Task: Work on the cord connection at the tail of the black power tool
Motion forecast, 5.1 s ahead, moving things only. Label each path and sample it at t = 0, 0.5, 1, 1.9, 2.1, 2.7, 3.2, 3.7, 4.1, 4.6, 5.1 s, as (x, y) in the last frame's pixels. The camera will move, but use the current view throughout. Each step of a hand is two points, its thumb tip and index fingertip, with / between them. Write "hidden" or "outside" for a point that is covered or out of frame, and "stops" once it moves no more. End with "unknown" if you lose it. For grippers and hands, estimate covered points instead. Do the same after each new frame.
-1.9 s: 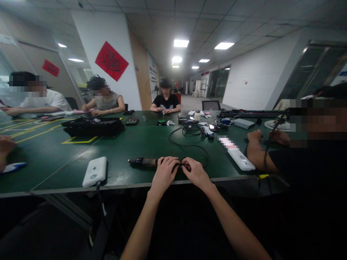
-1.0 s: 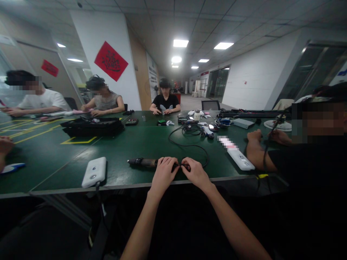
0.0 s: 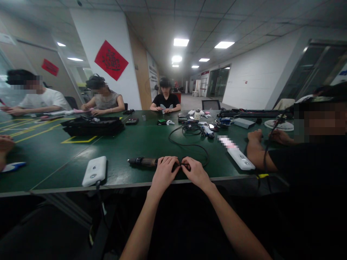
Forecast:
black corded power tool: (154, 162) (154, 163) (154, 163) (154, 163) (154, 163) (154, 163) (154, 163) (146, 153) (127, 144) (115, 149) (118, 149)
left hand: (179, 166)/(180, 163) (179, 166)/(180, 164) (179, 164)/(181, 164) (178, 166)/(180, 164) (178, 166)/(180, 164) (178, 166)/(180, 164) (180, 165)/(182, 163) (168, 152)/(169, 153) (146, 139)/(148, 139) (142, 141)/(141, 142) (157, 148)/(155, 151)

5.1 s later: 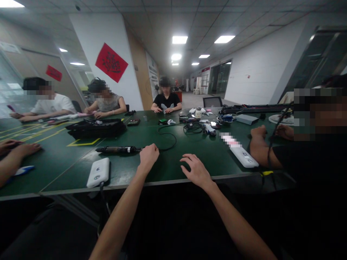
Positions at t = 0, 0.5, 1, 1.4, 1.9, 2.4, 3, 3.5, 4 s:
black corded power tool: (120, 150) (140, 152) (152, 155) (152, 154) (155, 159) stops
white rectangular device with cable: (99, 173) (99, 173) (99, 173) (99, 173) (99, 173) (99, 173) (97, 171) (71, 173) (69, 175)
left hand: (158, 148)/(156, 151) (185, 162)/(186, 163) (181, 164)/(183, 165) (167, 162)/(171, 154) (176, 162)/(175, 157) (178, 163)/(180, 159) (112, 166)/(109, 163) (83, 169)/(84, 166) (154, 149)/(156, 142)
right hand: (184, 166)/(180, 162) (192, 164)/(184, 158) (187, 162)/(183, 162) (183, 166)/(181, 167) (185, 162)/(184, 162) stops

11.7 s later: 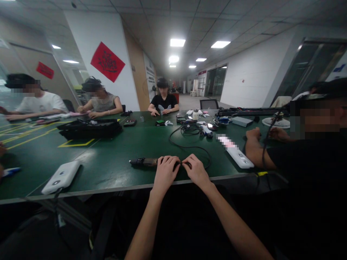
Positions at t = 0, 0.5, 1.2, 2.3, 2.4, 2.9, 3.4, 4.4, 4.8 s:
left hand: (179, 164)/(181, 162) (180, 165)/(182, 162) (179, 165)/(182, 163) (179, 165)/(181, 163) (180, 164)/(181, 162) (179, 164)/(181, 162) (180, 165)/(182, 163) (188, 150)/(187, 152) (189, 149)/(188, 154)

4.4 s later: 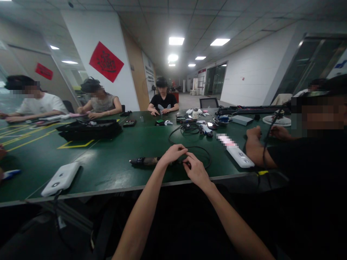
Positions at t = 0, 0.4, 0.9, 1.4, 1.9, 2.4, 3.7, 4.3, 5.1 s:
left hand: (188, 149)/(187, 152) (188, 149)/(188, 153) (184, 151)/(189, 152) (185, 150)/(190, 151) (179, 144)/(184, 145) (179, 163)/(181, 161) stops

